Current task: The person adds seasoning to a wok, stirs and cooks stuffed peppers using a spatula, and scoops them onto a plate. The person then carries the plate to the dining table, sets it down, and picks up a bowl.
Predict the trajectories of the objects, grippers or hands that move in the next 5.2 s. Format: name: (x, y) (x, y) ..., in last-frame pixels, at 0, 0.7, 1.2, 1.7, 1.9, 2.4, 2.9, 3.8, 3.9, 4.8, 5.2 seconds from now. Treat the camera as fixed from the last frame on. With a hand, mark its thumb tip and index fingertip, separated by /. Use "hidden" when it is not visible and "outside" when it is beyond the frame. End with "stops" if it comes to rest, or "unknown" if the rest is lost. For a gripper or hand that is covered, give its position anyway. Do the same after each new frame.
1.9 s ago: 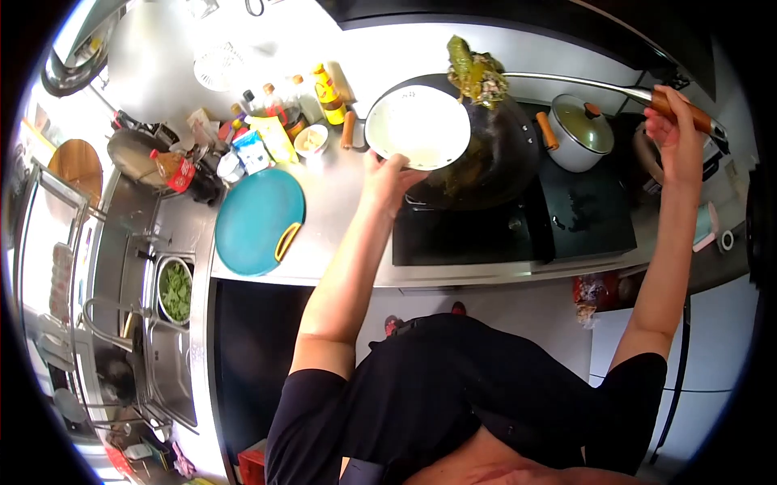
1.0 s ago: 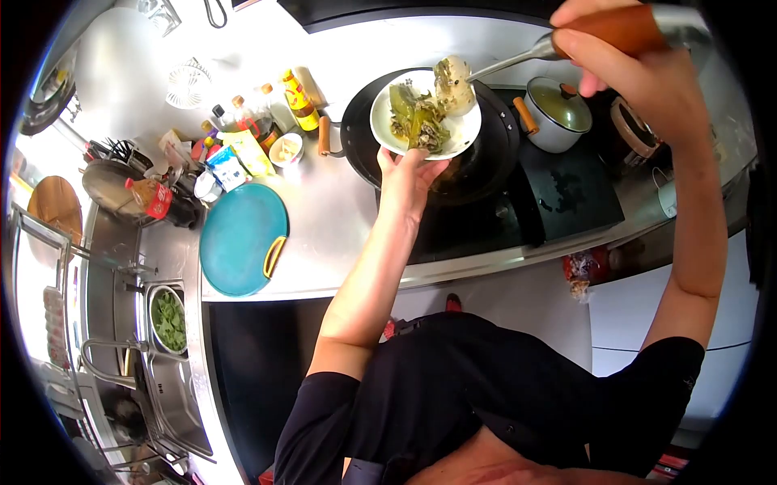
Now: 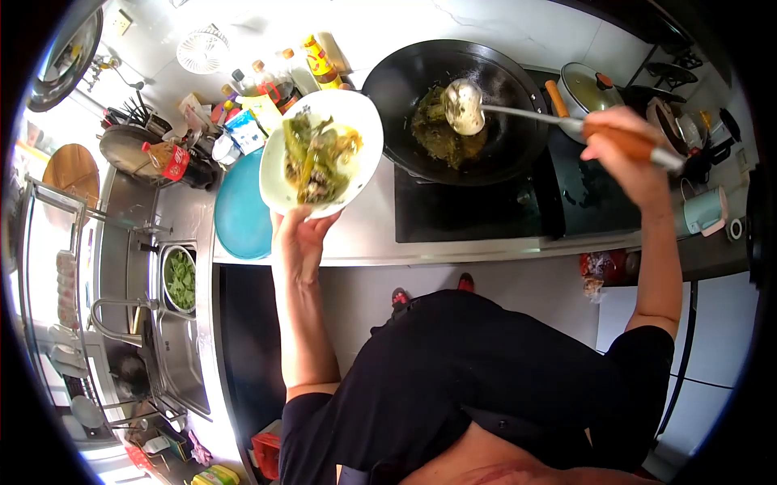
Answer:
white ceramic serving bowl: (322, 154) (335, 215) (336, 211) (334, 211) (334, 211) (320, 201) (324, 197) (427, 117) (428, 113) (374, 134) (320, 210)
metal ladle with wooden handle: (552, 120) (485, 130) (475, 150) (509, 115) (512, 114) (499, 117) (531, 169) (617, 133) (607, 138) (573, 67) (498, 57)
left hand: (306, 206)/(294, 180) (323, 266)/(309, 240) (319, 265)/(308, 238) (316, 264)/(307, 237) (314, 263)/(306, 236) (301, 255)/(294, 228) (303, 256)/(294, 219) (407, 164)/(395, 131) (407, 163)/(396, 129) (345, 187)/(338, 153) (305, 268)/(294, 243)
right hand: (599, 142)/(592, 120) (502, 165)/(499, 151) (493, 189)/(491, 168) (525, 95)/(534, 107) (544, 87)/(548, 102) (523, 123)/(524, 123) (580, 189)/(574, 181) (694, 162)/(682, 140) (679, 189)/(677, 158) (619, 86)/(612, 73) (528, 58)/(519, 53)

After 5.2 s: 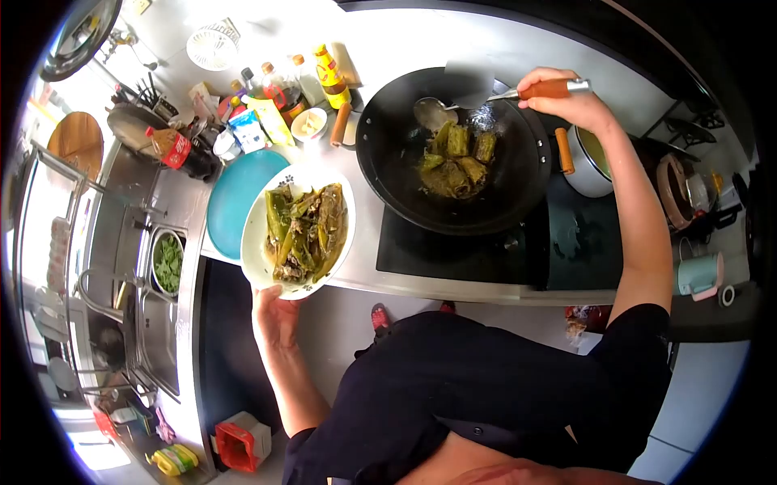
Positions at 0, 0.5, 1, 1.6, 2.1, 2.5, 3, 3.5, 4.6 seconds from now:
white ceramic serving bowl: (299, 230) (295, 239) (293, 230) (282, 229) (283, 228) (321, 195) (424, 167) (439, 168) (308, 248)
metal ladle with wooden handle: (500, 97) (508, 134) (493, 201) (499, 167) (499, 178) (560, 184) (634, 175) (618, 200) (536, 152)
left hand: (276, 285)/(271, 258) (279, 298)/(270, 271) (273, 282)/(268, 252) (264, 278)/(261, 248) (257, 273)/(259, 243) (289, 241)/(291, 203) (390, 212)/(390, 172) (399, 213)/(406, 172) (296, 288)/(286, 263)
right hand: (532, 102)/(524, 94) (538, 163)/(533, 151) (521, 240)/(518, 223) (549, 159)/(548, 162) (533, 195)/(531, 189) (626, 211)/(620, 201) (744, 201)/(723, 173) (710, 283)/(715, 225) (551, 180)/(553, 163)

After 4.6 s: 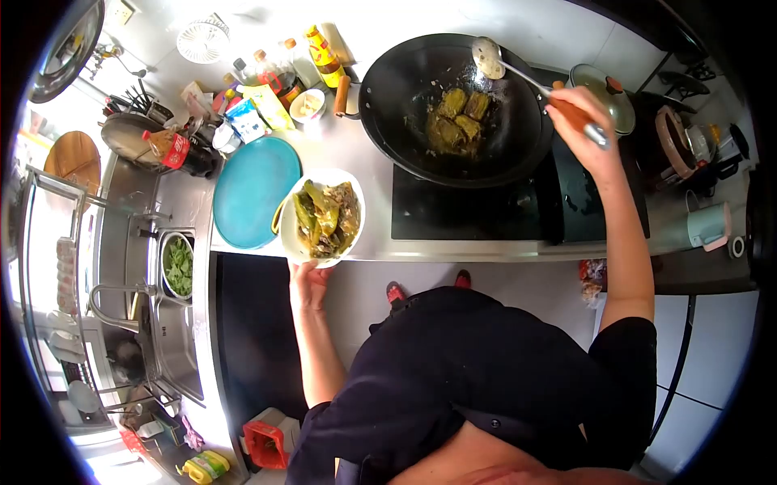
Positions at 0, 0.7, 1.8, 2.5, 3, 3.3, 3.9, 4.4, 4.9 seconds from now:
white ceramic serving bowl: (322, 217) (339, 221) (338, 221) (338, 221) (338, 218) (338, 219) (369, 131) (424, 116) (421, 113)
metal ladle with wooden handle: (538, 86) (511, 127) (535, 93) (502, 85) (513, 111) (534, 108) (593, 56) (598, 128) (599, 133)
left hand: (313, 261)/(300, 239) (334, 256)/(329, 247) (526, 204)/(520, 192) (323, 273)/(322, 264) (322, 253)/(320, 239) (318, 255)/(311, 239) (327, 182)/(328, 152) (373, 154)/(377, 127) (367, 151)/(372, 120)
right hand: (557, 111)/(556, 94) (529, 167)/(527, 145) (560, 118)/(560, 100) (547, 65)/(546, 76) (560, 104)/(554, 107) (602, 109)/(593, 111) (706, 81)/(682, 68) (661, 262)/(678, 214) (644, 276)/(665, 235)

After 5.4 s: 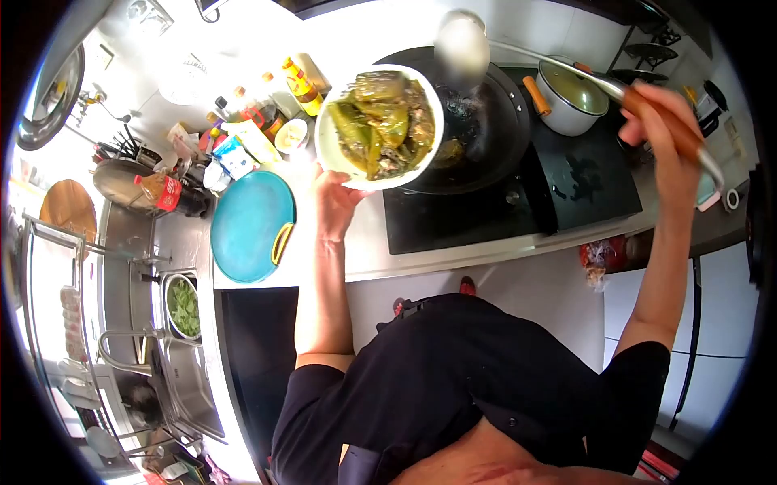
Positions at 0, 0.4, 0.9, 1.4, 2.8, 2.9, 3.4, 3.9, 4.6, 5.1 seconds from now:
white ceramic serving bowl: (379, 127) (323, 167) (310, 179) (314, 173) (420, 109) (414, 111) (318, 151) (298, 181) (372, 118) (396, 113)
metal ladle with wooden handle: (589, 79) (525, 86) (482, 136) (540, 174) (572, 20) (578, 9) (524, 82) (480, 116) (560, 27) (539, 26)
left hand: (341, 174)/(343, 147) (301, 223)/(304, 198) (294, 238)/(294, 212) (294, 226)/(299, 202) (393, 148)/(404, 131) (384, 149)/(394, 133) (300, 203)/(304, 185) (288, 235)/(289, 217) (350, 165)/(357, 150) (373, 157)/(380, 137)
right hand: (643, 112)/(636, 89) (529, 40)/(544, 57) (519, 132)/(516, 137) (595, 171)/(586, 174) unknown

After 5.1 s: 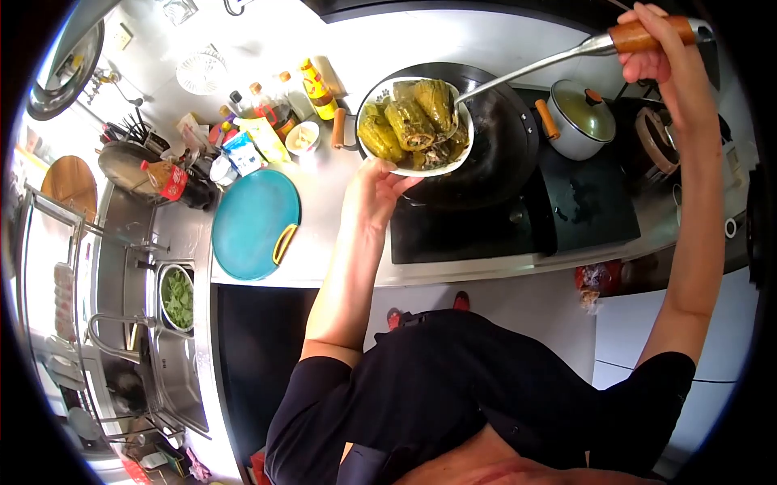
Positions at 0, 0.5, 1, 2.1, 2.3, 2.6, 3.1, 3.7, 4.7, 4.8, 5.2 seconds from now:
white ceramic serving bowl: (414, 126) (409, 124) (359, 147) (332, 244) (346, 246) (355, 243) (347, 226) (350, 229) stops
metal ladle with wooden handle: (561, 57) (576, 36) (565, 72) (533, 103) (537, 104) (507, 126) (488, 120) (479, 222) (513, 146) (515, 148) (468, 256)
left hand: (389, 166)/(396, 147) (380, 169)/(389, 148) (330, 199)/(335, 180) (329, 294)/(320, 276) (343, 293)/(335, 275) (354, 287)/(347, 270) (348, 268)/(342, 253) (350, 272)/(345, 257) (352, 274)/(349, 259) (353, 274)/(350, 258) (345, 277)/(342, 262)

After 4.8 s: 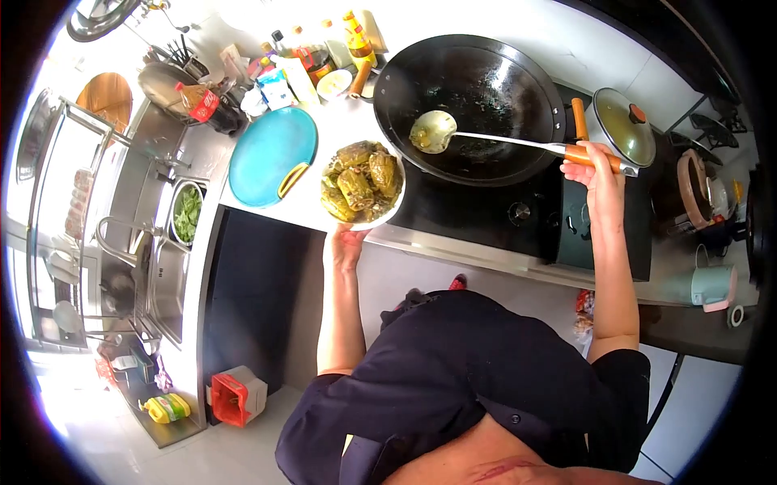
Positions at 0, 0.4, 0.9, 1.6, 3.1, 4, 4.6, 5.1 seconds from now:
white ceramic serving bowl: (362, 184) (359, 182) (355, 197) (381, 250) outside outside outside outside
metal ladle with wooden handle: (528, 143) (429, 230) (406, 248) (567, 156) hidden hidden hidden hidden
left hand: (346, 223)/(348, 208) (338, 224)/(340, 210) (333, 239)/(336, 221) (387, 304)/(379, 282) outside outside outside unknown
right hand: (592, 145)/(579, 144) (500, 285)/(494, 270) (478, 314)/(458, 305) (610, 200)/(610, 183) outside outside outside outside

